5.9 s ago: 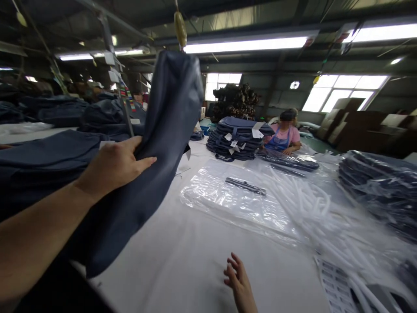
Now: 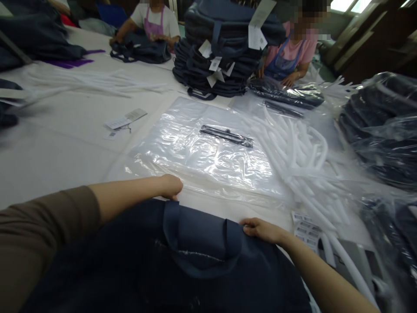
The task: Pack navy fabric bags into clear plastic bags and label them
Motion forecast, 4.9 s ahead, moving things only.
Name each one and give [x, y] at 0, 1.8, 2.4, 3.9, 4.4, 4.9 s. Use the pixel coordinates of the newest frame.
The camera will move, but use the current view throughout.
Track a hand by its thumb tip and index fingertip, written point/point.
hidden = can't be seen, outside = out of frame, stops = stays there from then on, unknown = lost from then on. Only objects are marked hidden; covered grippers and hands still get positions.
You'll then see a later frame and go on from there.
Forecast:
navy fabric bag: [176, 265] [323, 297] stops
black and white hang tag bunch: [126, 121] [126, 121] [124, 118] [270, 184] [340, 227] [336, 225]
right hand: [243, 231]/[237, 229] [243, 175]/[242, 175] [244, 174]/[245, 175] [270, 202]/[278, 197] [358, 223]/[349, 224] [280, 194]/[278, 192]

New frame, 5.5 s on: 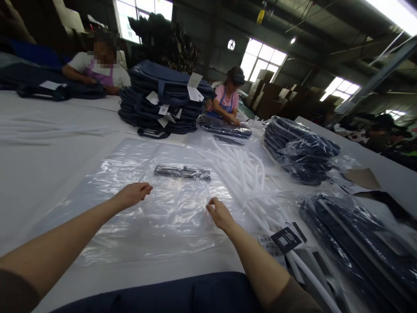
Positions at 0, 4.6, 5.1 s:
clear plastic bag: [160, 204] outside outside
white foam tube: [308, 275] outside hidden
right hand: [207, 209]/[206, 207] outside unknown

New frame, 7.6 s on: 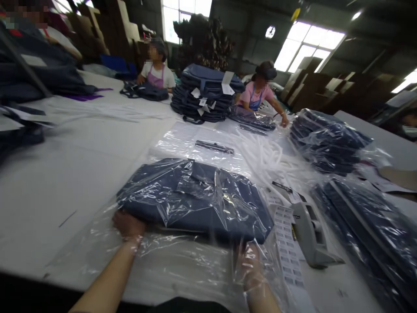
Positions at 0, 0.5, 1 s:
navy fabric bag: [194, 200] [185, 196] [189, 200]
clear plastic bag: [182, 226] [175, 221] [177, 225]
left hand: [138, 214]/[128, 207] [136, 221]/[144, 208] [127, 223]/[145, 211]

